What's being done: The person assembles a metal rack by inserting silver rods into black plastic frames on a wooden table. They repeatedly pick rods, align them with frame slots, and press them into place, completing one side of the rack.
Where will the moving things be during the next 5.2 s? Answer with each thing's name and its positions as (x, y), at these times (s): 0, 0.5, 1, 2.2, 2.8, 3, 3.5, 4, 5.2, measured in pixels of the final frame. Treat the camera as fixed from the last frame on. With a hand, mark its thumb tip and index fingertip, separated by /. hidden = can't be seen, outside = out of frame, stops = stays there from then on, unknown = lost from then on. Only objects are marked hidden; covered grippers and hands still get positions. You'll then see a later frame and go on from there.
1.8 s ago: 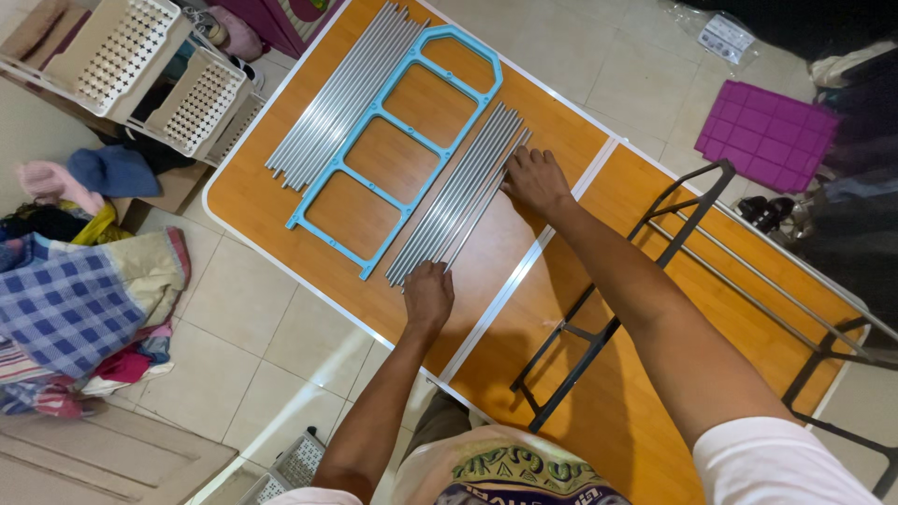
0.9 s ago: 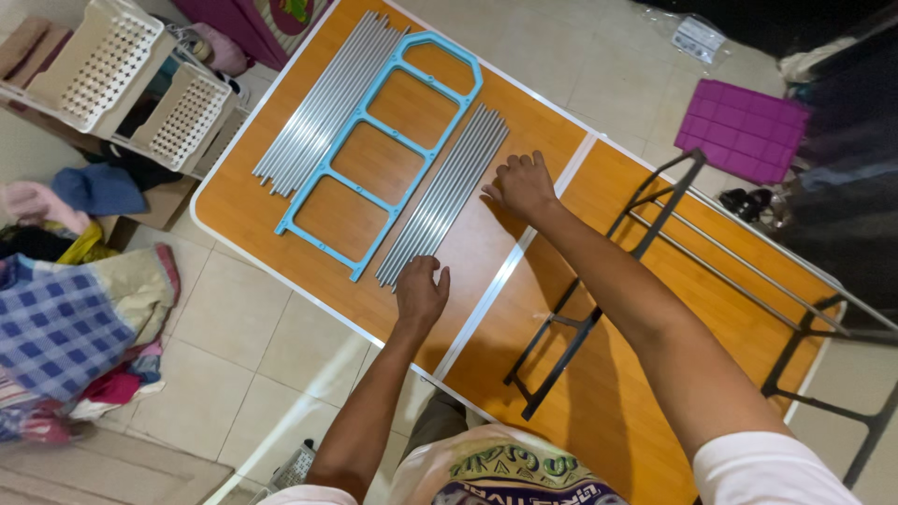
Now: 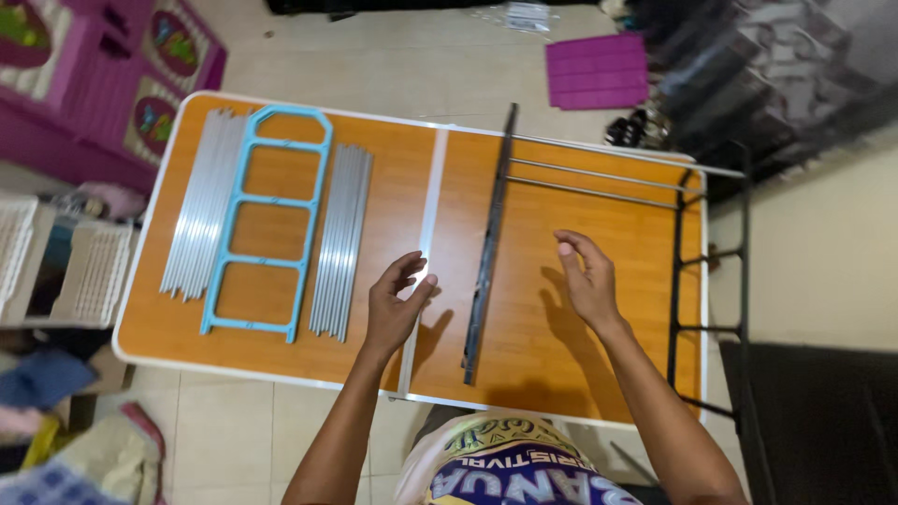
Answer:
silver metal rod: (627, 156) (627, 156) (627, 156) (621, 185) (622, 185) (624, 184) (631, 180) (647, 172) (647, 172)
black plastic side frame: (710, 288) (710, 288) (710, 288) (717, 317) (724, 315) (727, 315) (720, 312) (731, 302) (731, 302)
left hand: (433, 279)/(419, 254) (557, 272)/(546, 234) (679, 255)/(664, 224) (755, 203)/(744, 201) (752, 204)/(742, 203) (757, 204)/(746, 201) (767, 206)/(737, 201) (740, 198)/(730, 171) (508, 225)/(494, 206)
right hand: (563, 246)/(559, 235) (723, 279)/(708, 264) (809, 252)/(788, 240) (746, 179)/(719, 197) (746, 180)/(722, 200) (746, 180)/(723, 203) (763, 182)/(715, 191) (804, 197)/(750, 202) (726, 247)/(679, 238)

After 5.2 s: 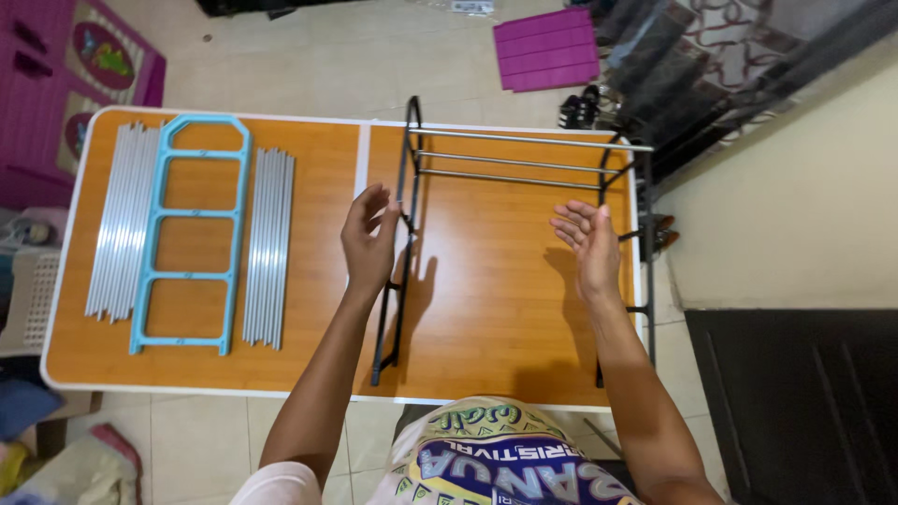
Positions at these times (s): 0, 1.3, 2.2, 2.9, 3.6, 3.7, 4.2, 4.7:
silver metal rod: (530, 139) (543, 145) (554, 151) (582, 160) (556, 180) (557, 181) (500, 193) (410, 210)
left hand: (393, 206)/(381, 188) (424, 152)/(424, 139) (424, 151)/(414, 138) (458, 155)/(451, 148) (499, 179)/(473, 174) (501, 181)/(473, 177) (459, 194)/(422, 195) (368, 236)/(339, 258)
right hand: (609, 209)/(572, 205) (425, 140)/(432, 141) (450, 146)/(448, 131) (469, 158)/(488, 154) (517, 181)/(540, 180) (522, 187)/(545, 185) (562, 204)/(595, 213) (467, 194)/(492, 175)

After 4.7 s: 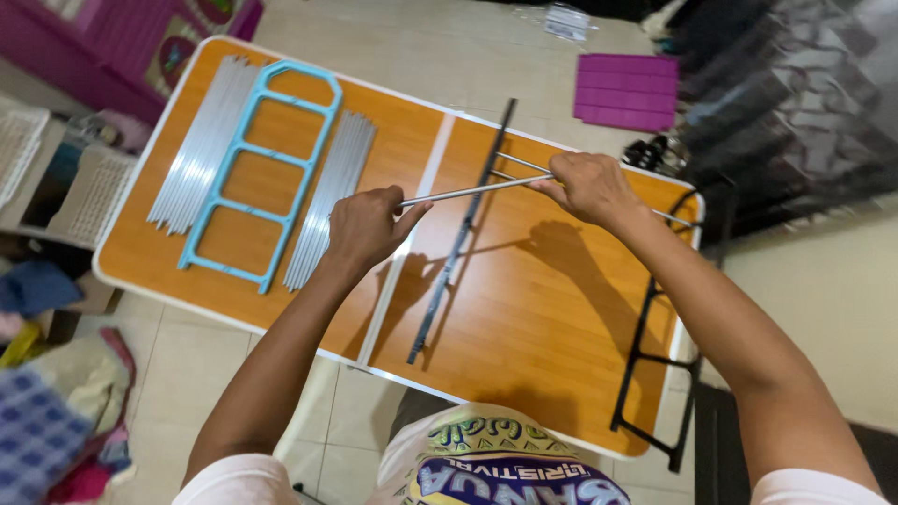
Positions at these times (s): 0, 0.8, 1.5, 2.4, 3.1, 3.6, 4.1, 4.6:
silver metal rod: (474, 189) (342, 220) (344, 223) (338, 222) stops
left hand: (430, 204)/(395, 218) (315, 276)/(318, 272) (324, 275)/(324, 272) (321, 275)/(322, 275) (335, 255)/(326, 246) (396, 236)/(380, 212) (536, 246)/(526, 216) (632, 241)/(625, 215)
right hand: (531, 188)/(559, 176) (367, 179)/(372, 167) (361, 184)/(363, 170) (352, 181)/(367, 165) (350, 176)/(358, 156) (479, 196)/(487, 174) (685, 269)/(679, 253) (779, 263)/(754, 249)

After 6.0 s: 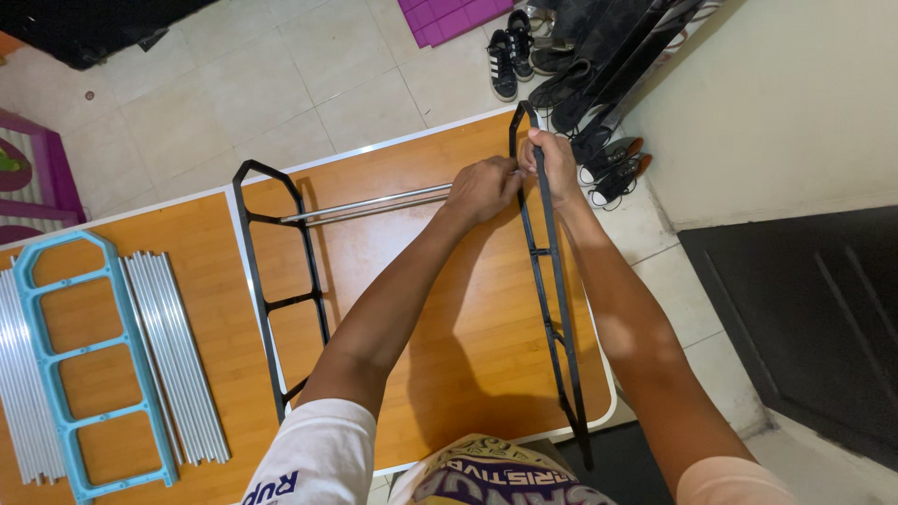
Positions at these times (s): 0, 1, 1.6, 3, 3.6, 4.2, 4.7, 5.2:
silver metal rod: (407, 195) (403, 195) (406, 200) (406, 200) (406, 200) (420, 210) (428, 202) (418, 199)
black plastic side frame: (285, 303) (285, 303) (285, 303) (285, 303) (305, 323) stops
left hand: (521, 175)/(516, 173) (518, 185)/(502, 179) (477, 200)/(459, 169) (250, 242)/(251, 226) (274, 202)/(286, 219) stops
right hand: (535, 130)/(538, 162) (549, 127)/(538, 144) (564, 128)/(546, 122) (397, 232)/(396, 218) (319, 224)/(327, 207) (302, 227)/(308, 222) (301, 228)/(306, 222) (296, 230)/(315, 224)

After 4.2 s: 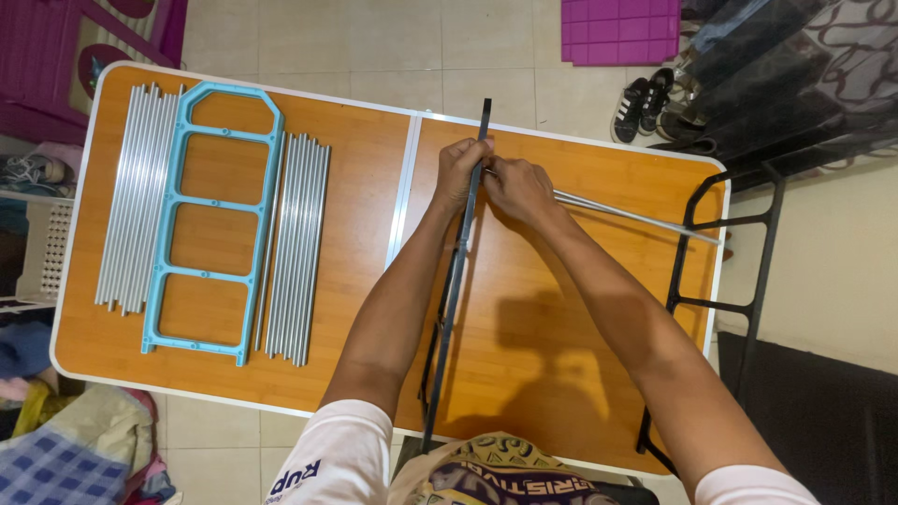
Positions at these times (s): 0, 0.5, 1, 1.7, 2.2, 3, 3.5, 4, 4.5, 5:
silver metal rod: (600, 206) (614, 202) (614, 196) (588, 216) (598, 226) (554, 209) (550, 218) (457, 237) (358, 268) (328, 273)
left hand: (488, 142)/(483, 162) (486, 141)/(484, 159) (483, 142)/(475, 161) (471, 146)/(466, 134) (497, 178)/(488, 158) (477, 200)/(458, 164) (522, 225)/(482, 211) (426, 262)/(386, 265) (312, 340)/(305, 330) (309, 340)/(308, 341)
right hand: (489, 175)/(491, 173) (489, 176)/(489, 172) (491, 176)/(507, 178) (510, 181)/(523, 191) (515, 192)/(527, 199) (548, 219)/(569, 231) (555, 235)/(580, 239) (543, 247)/(582, 250) (400, 225)/(411, 199) (333, 230)/(338, 209)

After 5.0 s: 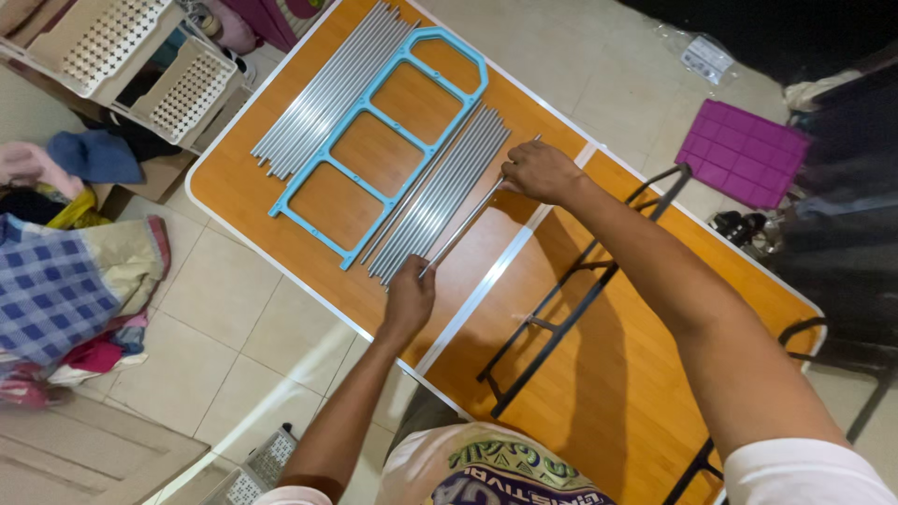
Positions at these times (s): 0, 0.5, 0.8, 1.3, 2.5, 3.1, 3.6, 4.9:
black plastic side frame: (793, 421) (793, 421) (793, 421) (793, 421) (793, 421) (793, 421) (793, 421) (791, 457)
left hand: (432, 267)/(427, 268) (436, 265)/(433, 264) (432, 263)/(431, 257) (431, 264)/(429, 264) (632, 303)/(626, 276) (753, 386)/(749, 347) (768, 378)/(762, 346) (792, 359)/(792, 344)
right hand: (501, 189)/(513, 175) (494, 194)/(505, 178) (490, 187)/(506, 171) (489, 183)/(509, 174) (764, 330)/(765, 315) outside (875, 426)/(845, 403) (823, 351)/(793, 352)

